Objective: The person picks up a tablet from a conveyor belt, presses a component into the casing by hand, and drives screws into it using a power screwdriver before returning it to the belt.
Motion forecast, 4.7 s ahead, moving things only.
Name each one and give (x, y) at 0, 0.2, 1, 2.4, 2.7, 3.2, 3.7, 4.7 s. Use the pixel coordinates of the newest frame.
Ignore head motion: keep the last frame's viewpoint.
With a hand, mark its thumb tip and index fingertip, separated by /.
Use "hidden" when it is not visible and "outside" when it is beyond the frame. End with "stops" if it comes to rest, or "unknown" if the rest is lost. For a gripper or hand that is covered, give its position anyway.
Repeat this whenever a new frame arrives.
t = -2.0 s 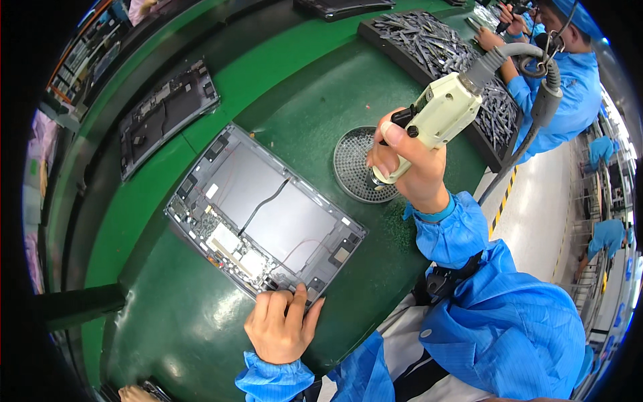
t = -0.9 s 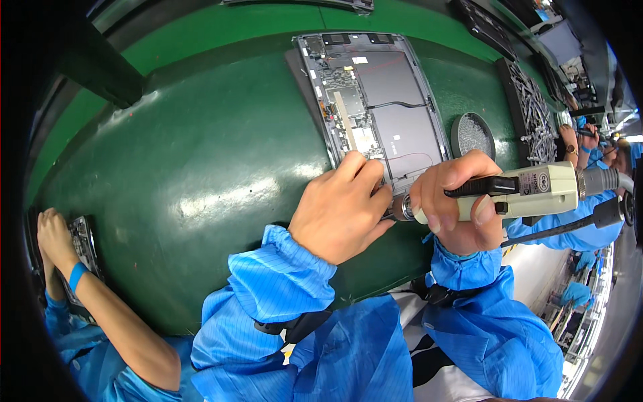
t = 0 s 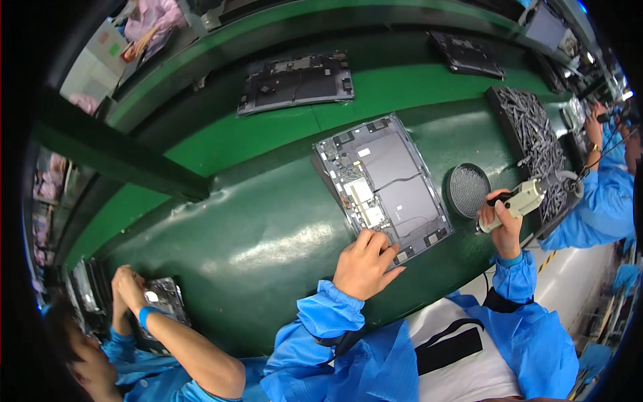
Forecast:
open gray tablet casing: (382, 189) (383, 186) (381, 194) (325, 74) stops
open gray tablet casing: (296, 82) (296, 82) (296, 82) (327, 151) (359, 205) (391, 234) stops
small black wired speaker module: hidden hidden hidden hidden (363, 256) (403, 254) stops
left hand: (397, 268)/(397, 247) (387, 259)/(384, 243) (327, 242)/(325, 251) (351, 176)/(348, 178) (364, 218)/(334, 197) (394, 292)/(391, 283) (486, 293)/(485, 276) (162, 298)/(151, 294)
right hand: (498, 203)/(491, 194) (481, 220)/(488, 214) (412, 240)/(404, 217) (374, 144)/(364, 128) (408, 164)/(394, 159) (461, 167)/(427, 138) (574, 130)/(539, 111) (514, 106)/(502, 106)

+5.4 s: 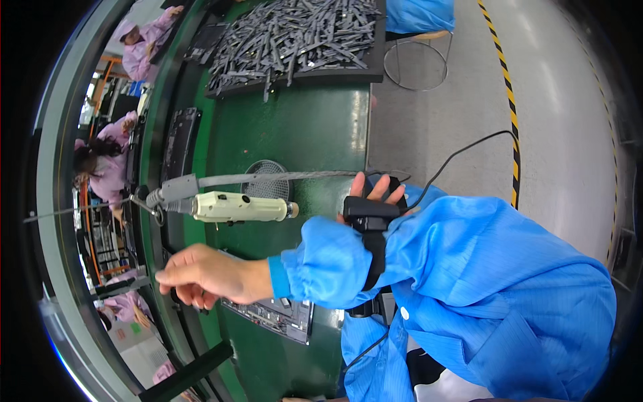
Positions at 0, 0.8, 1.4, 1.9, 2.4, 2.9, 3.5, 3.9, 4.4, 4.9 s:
open gray tablet casing: (269, 305) (269, 305) (264, 290) (264, 287) (264, 289) (264, 288) (262, 282) stops
small black wired speaker module: (281, 301) (281, 301) (281, 301) (274, 284) (277, 301) (297, 297) (298, 295) (312, 304) (309, 303) (314, 301)
left hand: (337, 210)/(362, 173) (395, 260)/(385, 230) (274, 330)/(275, 329) (293, 318)/(270, 317) (292, 317)/(279, 314) (299, 312)/(286, 313) (309, 297)/(294, 295) (318, 311)/(301, 314) (325, 308)/(299, 310) (328, 309)/(309, 306)
right hand: (158, 274)/(171, 293) (166, 245)/(175, 263) (281, 277)/(274, 267) (290, 272)/(276, 276) (278, 294)/(273, 289) (297, 290)/(291, 286) (293, 281)/(285, 278) (287, 269)/(280, 268) (309, 294)/(305, 294) (316, 301)/(307, 299)

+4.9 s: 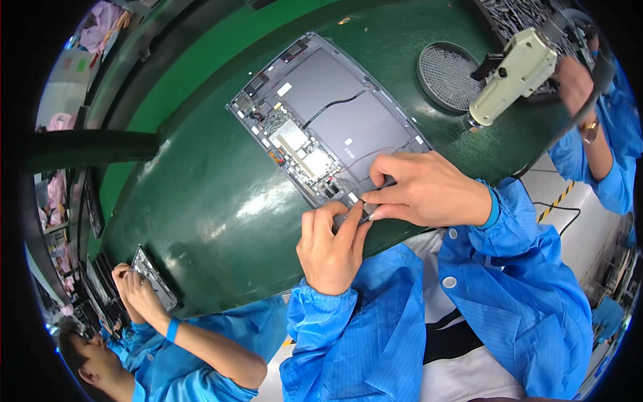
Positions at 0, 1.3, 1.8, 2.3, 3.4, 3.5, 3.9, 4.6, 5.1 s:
cream power screwdriver: (513, 76) (513, 76) (513, 76) (513, 76) (513, 76) (513, 76) (513, 76) (513, 76) (512, 95)
left hand: (363, 227)/(359, 206) (473, 226)/(478, 191) (456, 197)/(439, 168) (489, 234)/(483, 210) (497, 229)/(494, 193) (498, 230)/(494, 192) (505, 227)/(500, 184) (363, 226)/(356, 213) (346, 221)/(344, 201)
right hand: (383, 212)/(376, 200) outside/(486, 28) outside outside (420, 20)/(405, 56) (411, 39)/(404, 70) (428, 101)/(441, 105) (418, 163)/(419, 158) (481, 96)/(469, 69)

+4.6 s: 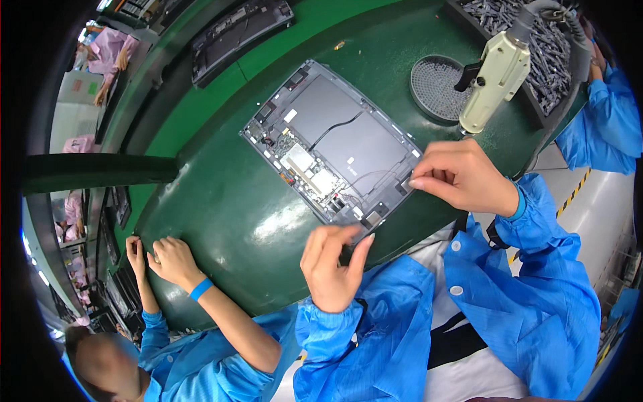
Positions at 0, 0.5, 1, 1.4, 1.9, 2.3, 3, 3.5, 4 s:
cream power screwdriver: (495, 81) (509, 99) (504, 71) (501, 72) (472, 177) (398, 193) (504, 131) (508, 79) (508, 78)
left hand: (370, 242)/(363, 229) (356, 237)/(352, 219) (351, 243)/(346, 224) (355, 241)/(350, 223) (360, 232)/(358, 215) (367, 229)/(363, 210) (364, 231)/(361, 213) (358, 237)/(355, 219) (358, 238)/(351, 219)
right hand: (418, 179)/(419, 174) (472, 106)/(460, 80) (463, 65)/(447, 61) (453, 71)/(449, 71) (495, 182)/(420, 143) (402, 210)/(366, 172) (508, 124)/(444, 101) (474, 66)/(455, 64) (480, 62)/(456, 61)

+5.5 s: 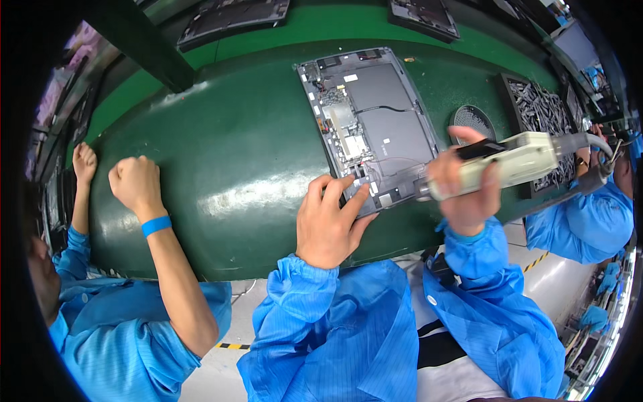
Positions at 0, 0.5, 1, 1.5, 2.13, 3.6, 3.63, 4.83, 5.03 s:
cream power screwdriver: (499, 166) (534, 149) stops
open gray tablet casing: (368, 131) (370, 126) (369, 108) (350, 101) outside (222, 14) stops
open gray tablet casing: (236, 18) (236, 18) (236, 18) (209, 27) outside (380, 126) (376, 123) (375, 140) (375, 140)
small black wired speaker module: (369, 204) (369, 204) (361, 178) (351, 170) hidden hidden hidden hidden hidden
left hand: (365, 218)/(366, 189) (356, 218)/(353, 186) (294, 96)/(282, 68) (240, 35)/(242, 26) (351, 23)/outside (374, 222)/(377, 202) (373, 220)/(375, 201) (440, 264)/(442, 253) (454, 260)/(455, 241)
right hand: (497, 168)/(451, 129) (486, 191)/(503, 171) (410, 160)/(402, 158) (406, 136)/(395, 137) (292, 67)/outside (400, 203)/(396, 195) (398, 198)/(394, 192) (432, 86)/(424, 112) (435, 99)/(428, 123)

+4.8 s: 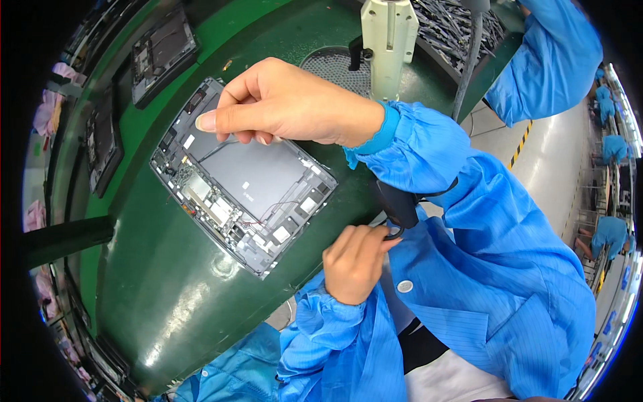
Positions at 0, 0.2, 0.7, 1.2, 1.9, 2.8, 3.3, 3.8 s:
cream power screwdriver: (388, 42) (388, 42) (388, 42) (388, 42) (388, 42) (388, 42) (388, 42) (419, 26)
open gray tablet casing: (242, 179) (242, 179) (242, 179) (242, 179) (242, 179) (214, 176) (215, 171) (230, 161)
small black wired speaker module: (283, 232) (283, 232) (283, 232) (283, 232) (283, 232) (274, 242) stops
left hand: (390, 241)/(381, 232) (401, 233)/(386, 216) (398, 235)/(388, 221) (364, 236)/(360, 217) (423, 224)/(412, 191) (286, 257)/(260, 239) (292, 253)/(275, 234) (282, 253)/(272, 238)
right hand: (196, 129)/(228, 143) (221, 125)/(249, 140) (223, 109)/(241, 131) (212, 87)/(224, 105) (171, 58)/(195, 87) (289, 234)/(280, 229) (364, 100)/(386, 72) (370, 26)/(353, 31)

